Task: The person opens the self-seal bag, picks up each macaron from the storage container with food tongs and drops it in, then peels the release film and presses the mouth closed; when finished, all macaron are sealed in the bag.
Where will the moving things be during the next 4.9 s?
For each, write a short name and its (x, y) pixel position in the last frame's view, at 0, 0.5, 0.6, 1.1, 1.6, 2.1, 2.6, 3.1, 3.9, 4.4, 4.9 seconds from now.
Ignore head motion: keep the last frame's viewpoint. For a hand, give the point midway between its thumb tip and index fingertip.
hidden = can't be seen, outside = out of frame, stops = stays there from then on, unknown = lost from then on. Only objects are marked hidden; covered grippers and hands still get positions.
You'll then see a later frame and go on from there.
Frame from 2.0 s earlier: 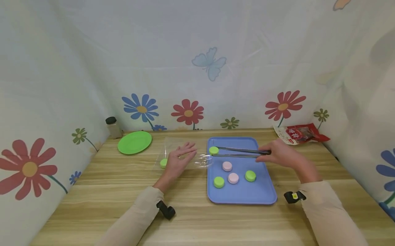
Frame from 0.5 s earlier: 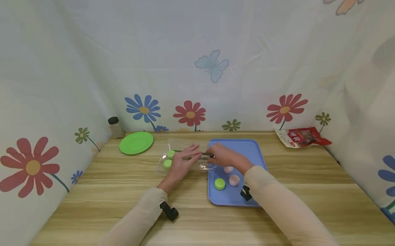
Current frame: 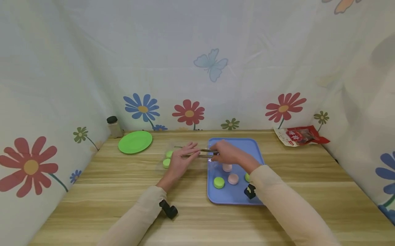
metal food tongs: (202, 153) (237, 155) (244, 157) (259, 165) (255, 166) (255, 165) (256, 165) (257, 164) (234, 156) (213, 155) (206, 154)
pink macaron: (227, 167) (227, 167) (227, 167) (227, 167) (227, 167) (228, 164) (228, 163) (229, 162) (206, 153) (192, 151) (178, 149)
right hand: (207, 158) (248, 162) (255, 163) (270, 167) (266, 169) (264, 168) (265, 167) (266, 167) (242, 159) (221, 160) (209, 160)

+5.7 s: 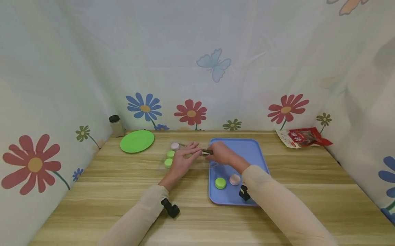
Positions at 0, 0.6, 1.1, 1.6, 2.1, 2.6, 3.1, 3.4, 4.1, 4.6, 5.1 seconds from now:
metal food tongs: (205, 152) (206, 150) (219, 153) (243, 154) (264, 172) (263, 175) (250, 157) (234, 157) (210, 161) (209, 156) (214, 155)
pink macaron: (235, 180) (235, 180) (235, 180) (235, 180) (235, 180) (233, 182) (220, 154) (207, 154) hidden hidden hidden
right hand: (204, 158) (207, 157) (225, 161) (250, 162) (275, 171) (273, 173) (259, 161) (241, 159) (210, 164) (211, 161) (221, 160)

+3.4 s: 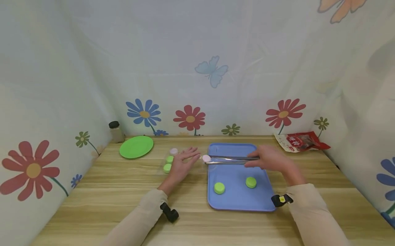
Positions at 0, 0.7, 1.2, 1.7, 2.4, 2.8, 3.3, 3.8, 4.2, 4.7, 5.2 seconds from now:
metal food tongs: (233, 161) (209, 165) (208, 160) (213, 159) (251, 178) (249, 180) (249, 180) (243, 162) (245, 156) (216, 162) (206, 166)
green macaron: (219, 188) (219, 188) (219, 188) (219, 188) (219, 188) (219, 187) (219, 186) (213, 161) (216, 153) (188, 160) hidden
right hand: (240, 163) (209, 168) (210, 165) (220, 164) (261, 178) (258, 178) (257, 178) (253, 165) (253, 161) (224, 165) (208, 168)

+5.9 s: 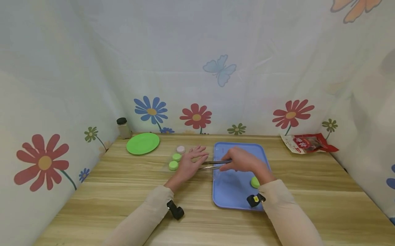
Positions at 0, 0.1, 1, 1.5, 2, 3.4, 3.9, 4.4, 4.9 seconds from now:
metal food tongs: (213, 165) (213, 165) (213, 166) (213, 166) (258, 168) (264, 163) (241, 158) (243, 154) (244, 159)
green macaron: (255, 182) (255, 182) (255, 182) (255, 182) (255, 182) (235, 160) (213, 156) (215, 152) (217, 159)
right hand: (215, 167) (217, 166) (217, 167) (219, 167) (266, 170) (275, 167) (246, 161) (249, 157) (252, 162)

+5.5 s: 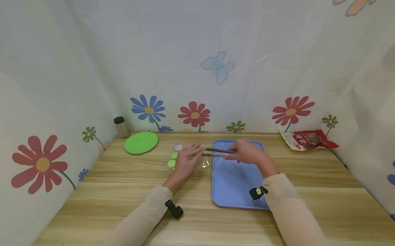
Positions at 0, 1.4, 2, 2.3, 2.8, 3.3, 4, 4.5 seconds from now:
metal food tongs: (217, 152) (257, 150) (279, 150) (280, 150) (283, 163) stops
right hand: (221, 157) (261, 157) (283, 162) (284, 162) (280, 169) (268, 154) (202, 166) (200, 172)

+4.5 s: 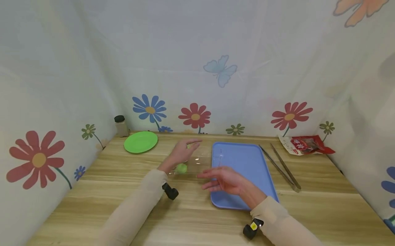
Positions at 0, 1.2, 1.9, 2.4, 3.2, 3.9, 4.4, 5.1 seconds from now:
clear self-seal plastic bag: (194, 162) (187, 193) (188, 188) (188, 189) (189, 188) (189, 190) stops
green macaron: hidden (195, 219) (201, 209) stops
green macaron: hidden (180, 218) (185, 211) stops
pink macaron: hidden (165, 216) (170, 211) stops
pink macaron: hidden (183, 204) (186, 197) stops
green macaron: (181, 168) (199, 203) (201, 195) stops
right hand: (200, 172) (209, 173) (208, 160) (206, 157) unknown

